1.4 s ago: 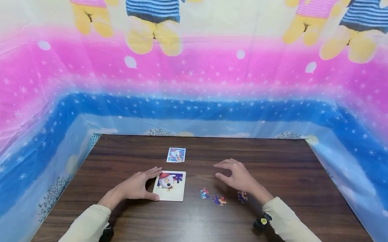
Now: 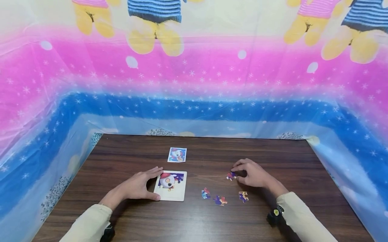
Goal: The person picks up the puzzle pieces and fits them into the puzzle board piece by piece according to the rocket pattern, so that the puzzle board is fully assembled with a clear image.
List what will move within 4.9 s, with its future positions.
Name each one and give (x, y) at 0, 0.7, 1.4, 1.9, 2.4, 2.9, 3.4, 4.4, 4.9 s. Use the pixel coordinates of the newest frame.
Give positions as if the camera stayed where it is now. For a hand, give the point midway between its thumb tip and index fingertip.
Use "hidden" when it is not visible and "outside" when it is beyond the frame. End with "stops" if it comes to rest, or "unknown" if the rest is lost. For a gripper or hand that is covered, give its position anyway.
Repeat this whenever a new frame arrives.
red and purple puzzle piece: (232, 176) (229, 174) (215, 172) (195, 174) (182, 179) (179, 181) stops
right hand: (228, 172) (227, 172) (214, 170) (195, 173) (183, 177) (179, 180) (178, 181) (187, 177) (201, 184)

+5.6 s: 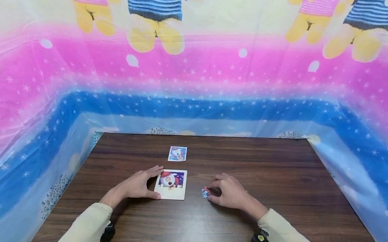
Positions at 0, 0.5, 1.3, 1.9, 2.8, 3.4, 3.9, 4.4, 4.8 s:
light blue and red puzzle piece: (206, 192) (206, 192) (194, 190) (173, 186) (162, 189) stops
right hand: (204, 189) (203, 190) (192, 187) (173, 184) (163, 186) (162, 185) stops

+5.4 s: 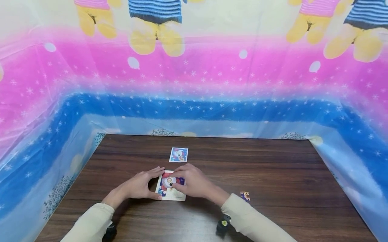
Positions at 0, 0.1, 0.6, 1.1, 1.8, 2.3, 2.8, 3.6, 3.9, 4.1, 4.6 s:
purple and orange puzzle piece: hidden hidden (221, 201) (221, 201) (222, 200) (221, 201) (217, 197) (187, 189) (179, 189) (175, 190) (170, 192)
right hand: (169, 179) (175, 176) (205, 174) (217, 189) (218, 198) (218, 198) (215, 194) (186, 186) (177, 187) (174, 188) (171, 190)

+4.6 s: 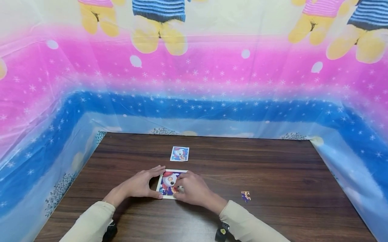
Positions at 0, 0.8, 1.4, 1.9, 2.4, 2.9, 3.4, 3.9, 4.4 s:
right hand: (172, 188) (170, 187) (182, 179) (211, 177) (237, 181) (244, 188) (239, 191) stops

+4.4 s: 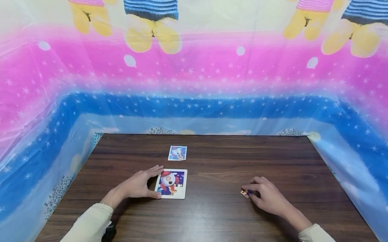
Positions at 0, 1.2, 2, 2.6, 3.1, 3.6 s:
yellow and purple puzzle piece: (246, 192) (237, 186) (199, 184) (180, 189) (177, 190) (177, 190)
right hand: (239, 187) (232, 184) (196, 182) (180, 186) (177, 188) (175, 186)

